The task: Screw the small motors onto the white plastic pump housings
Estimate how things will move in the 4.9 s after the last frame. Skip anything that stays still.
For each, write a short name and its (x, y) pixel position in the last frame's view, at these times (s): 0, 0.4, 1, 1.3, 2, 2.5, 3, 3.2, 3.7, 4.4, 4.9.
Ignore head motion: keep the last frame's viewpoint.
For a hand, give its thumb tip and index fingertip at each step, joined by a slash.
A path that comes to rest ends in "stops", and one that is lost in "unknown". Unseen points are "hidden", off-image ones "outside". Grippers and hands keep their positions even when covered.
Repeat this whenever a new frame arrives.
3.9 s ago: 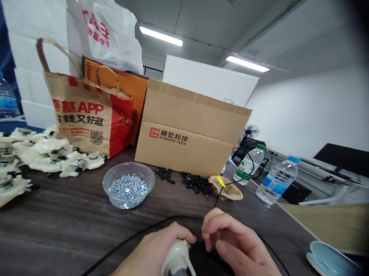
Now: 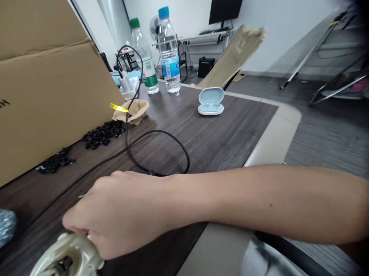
white plastic pump housing with motor: (68, 261) (68, 261) (65, 266) (65, 271) outside outside outside outside outside outside hidden
small black rubber foot: hidden hidden hidden hidden (68, 248) (73, 236) (76, 237) (79, 229) (74, 222) (23, 265) outside
right hand: (86, 240)/(92, 233) (96, 218)/(95, 229) (104, 214)/(80, 229) (103, 216)/(104, 229) (75, 243)/(66, 257) (81, 230)/(66, 248) (99, 220)/(82, 244) (101, 213)/(80, 238) (79, 225)/(66, 232) (43, 254)/outside (46, 257)/outside

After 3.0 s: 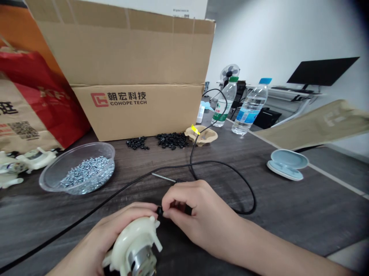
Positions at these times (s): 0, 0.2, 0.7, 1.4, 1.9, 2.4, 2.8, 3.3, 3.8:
white plastic pump housing with motor: (136, 248) (135, 248) (138, 253) (123, 230) (121, 236) (117, 232) (125, 256) (123, 253) (129, 254)
small black rubber foot: (160, 211) (161, 206) (164, 200) (155, 210) (150, 218) (147, 212) (155, 225) (157, 223) (161, 221)
left hand: outside/(152, 221) (138, 274)/(149, 216) outside/(157, 226) (133, 245)/(145, 202) (122, 262)/(149, 210) (123, 251)/(147, 205) outside/(149, 227) outside/(151, 221) outside/(154, 222)
right hand: (173, 209)/(167, 220) (175, 205)/(165, 214) (165, 204)/(161, 204) (161, 211)/(156, 217) (169, 215)/(154, 237) (164, 209)/(164, 221) (149, 240)/(159, 219) (149, 248)/(161, 221) (150, 241)/(163, 222)

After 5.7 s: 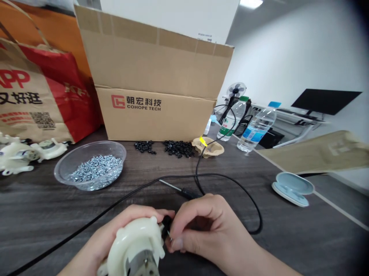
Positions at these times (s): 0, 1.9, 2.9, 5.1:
white plastic pump housing with motor: (136, 250) (143, 254) (146, 259) (134, 240)
small black rubber foot: (167, 225) (168, 235) (172, 238) (159, 205)
small silver screw: (170, 237) hidden hidden (161, 216)
left hand: (149, 244)/(158, 217) outside/(166, 228) (158, 258)/(171, 240) (148, 250)/(155, 202)
right hand: (167, 247)/(170, 245) (164, 247)/(164, 234) (162, 261)/(156, 254) (190, 199)/(196, 200)

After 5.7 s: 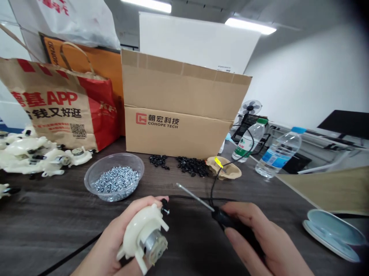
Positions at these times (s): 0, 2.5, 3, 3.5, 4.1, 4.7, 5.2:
white plastic pump housing with motor: (145, 238) (141, 228) (143, 231) (144, 231) (142, 228) (143, 232) (145, 237)
small black rubber foot: (164, 205) (154, 196) (155, 198) (156, 199) (155, 199) (154, 202) (157, 203)
small silver screw: (167, 212) (156, 201) (157, 203) (158, 204) (157, 203) (156, 205) (159, 209)
left hand: (155, 245)/(157, 202) (142, 230)/(152, 194) (138, 228)/(153, 197) (139, 229)/(153, 197) (138, 229)/(153, 198) (137, 233)/(154, 201) (137, 237)/(158, 204)

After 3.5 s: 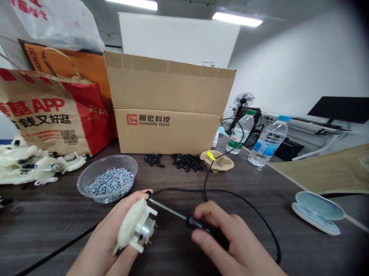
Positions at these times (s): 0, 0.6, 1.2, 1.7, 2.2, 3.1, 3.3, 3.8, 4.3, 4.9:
white plastic pump housing with motor: (137, 226) (135, 224) (136, 227) (138, 231) (135, 229) (129, 229) (133, 233) (134, 233) (134, 235) (138, 232)
black-handled screwdriver: (193, 223) (192, 215) (191, 219) (193, 224) (191, 226) (189, 224) (192, 229) (192, 229) (191, 230) (194, 232)
small silver screw: (149, 199) (149, 199) (148, 201) (151, 204) (149, 202) (147, 202) (151, 206) (152, 206) (150, 207) (152, 204)
left hand: (133, 225)/(144, 193) (132, 225)/(144, 194) (131, 229)/(144, 197) (131, 233)/(148, 199) (133, 231)/(149, 199) (136, 235)/(143, 199) (136, 237)/(143, 202) (135, 236)/(145, 203) (132, 237)/(147, 205) (130, 235)/(148, 205)
right hand: (201, 227)/(196, 228) (201, 225)/(196, 214) (200, 222)/(191, 222) (202, 222)/(203, 245) (201, 228)/(202, 248) (199, 238)/(197, 240) (197, 231)/(201, 242) (200, 231)/(200, 244) (199, 232)/(196, 242) (198, 220)/(206, 261)

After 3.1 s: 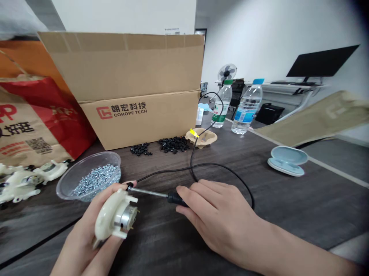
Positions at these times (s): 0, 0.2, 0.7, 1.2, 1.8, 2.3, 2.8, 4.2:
white plastic pump housing with motor: (116, 216) (121, 218) (122, 218) (122, 220) (126, 217) (136, 223) hidden (140, 239)
small black rubber foot: (129, 186) (134, 188) (134, 188) (131, 187) (131, 185) (156, 207) (164, 216) (163, 224)
small silver screw: (129, 189) (134, 192) (135, 191) (133, 192) (135, 190) (154, 203) hidden (161, 220)
left hand: (125, 219)/(126, 187) (126, 221)/(127, 189) (125, 220)/(129, 190) (122, 222)/(130, 191) (121, 221)/(130, 191) (132, 210)/(148, 214) unknown
right hand: (182, 207)/(182, 210) (180, 202)/(185, 210) (182, 202)/(185, 211) (181, 202)/(181, 211) (179, 193)/(189, 224) (171, 211)/(177, 204) (166, 217)/(173, 233) (171, 228)/(165, 229)

